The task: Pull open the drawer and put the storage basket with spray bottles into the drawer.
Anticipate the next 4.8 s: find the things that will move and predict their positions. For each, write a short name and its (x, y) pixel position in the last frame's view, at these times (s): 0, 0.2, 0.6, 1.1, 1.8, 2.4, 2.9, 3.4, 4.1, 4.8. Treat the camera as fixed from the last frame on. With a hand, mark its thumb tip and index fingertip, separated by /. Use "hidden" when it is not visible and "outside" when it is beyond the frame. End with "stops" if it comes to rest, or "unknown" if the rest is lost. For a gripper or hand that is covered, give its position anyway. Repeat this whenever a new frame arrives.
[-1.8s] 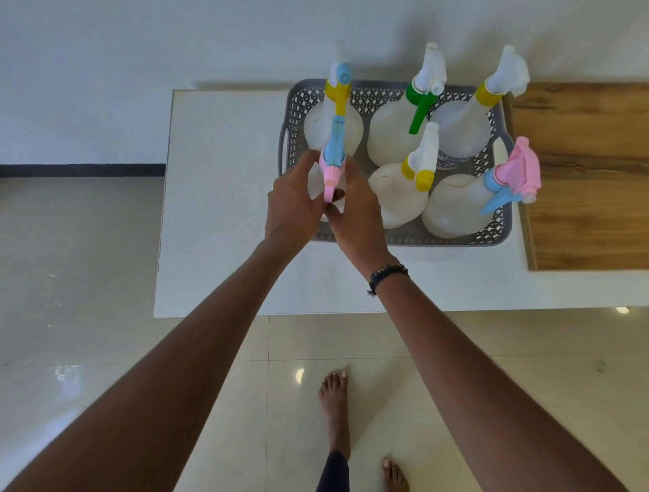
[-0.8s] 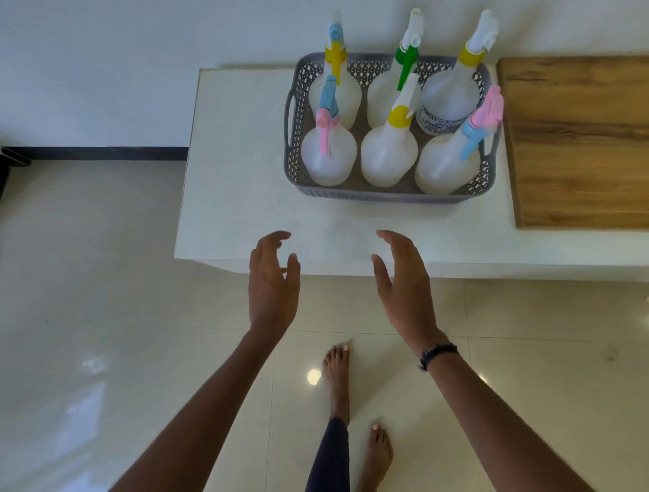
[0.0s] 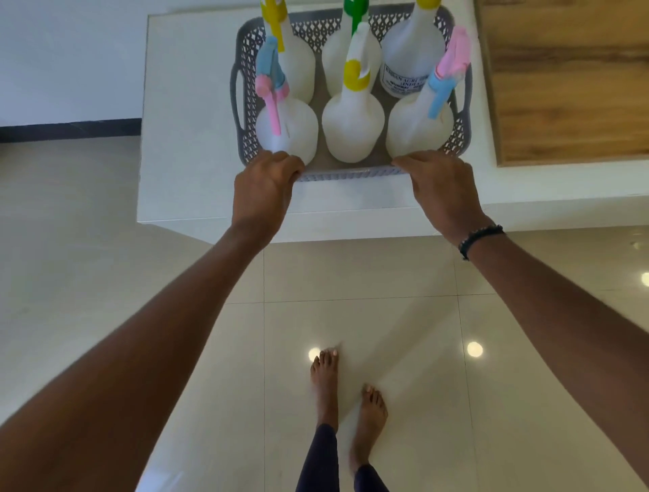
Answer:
gray perforated storage basket: (352, 95) (352, 103) (357, 130) stops
white drawer: (340, 225) (340, 225) (340, 225) (340, 225) (284, 243) (293, 264) (317, 286) (322, 323) stops
left hand: (292, 168)/(295, 172) (290, 181)/(293, 184) (226, 248)/(224, 235) (162, 238)/(154, 216) (144, 248)/(145, 225) (181, 262)/(172, 241) (284, 311)/(282, 296) (287, 387)/(284, 364) (286, 410)/(285, 383) (233, 146)/(210, 126)
right hand: (414, 170)/(401, 157) (410, 182)/(399, 169) (335, 245)/(313, 231) (275, 255)/(261, 235) (272, 245)/(256, 222) (295, 268)/(294, 250) (331, 305)/(337, 282) (332, 384)/(338, 354) (328, 418)/(338, 376) (479, 127)/(490, 106)

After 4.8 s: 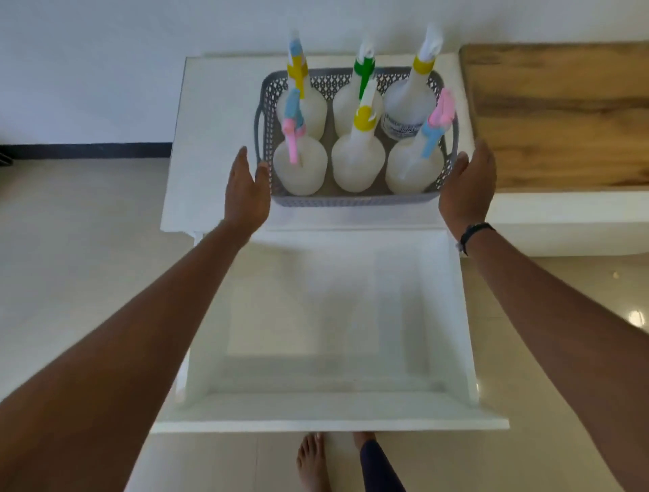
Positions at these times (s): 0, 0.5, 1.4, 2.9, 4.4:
spray bottle with blue head and pink trigger: (299, 155) (297, 157) (255, 334) (287, 333) (287, 288)
gray perforated storage basket: (356, 138) (353, 140) (337, 298) (330, 305) (325, 267)
white drawer: (330, 327) (330, 327) (330, 327) (330, 327) (321, 290)
left hand: (261, 163)/(241, 146) (259, 155)/(260, 138) (221, 325)/(214, 301) (261, 329)/(260, 317) (319, 368)/(301, 332)
right hand: (468, 155)/(477, 140) (460, 135)/(450, 143) (464, 309)/(450, 316) (401, 321)/(397, 313) (321, 362)/(342, 327)

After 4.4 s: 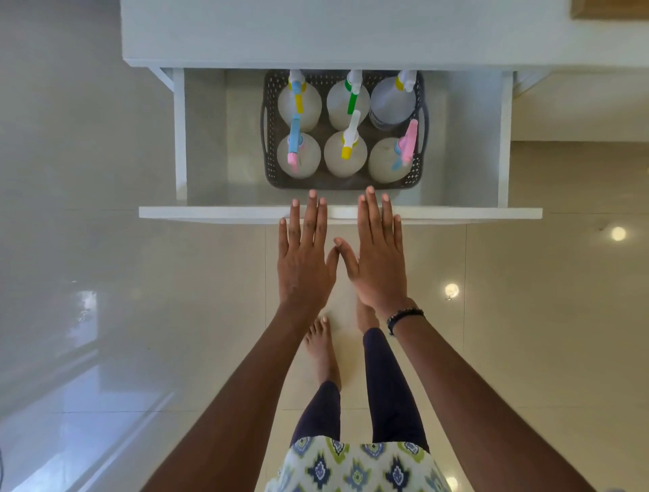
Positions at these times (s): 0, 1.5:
white drawer: (342, 152) (339, 119)
left hand: (337, 244)/(317, 203) (301, 80)/(311, 24)
right hand: (340, 237)/(365, 198) (393, 75)/(376, 27)

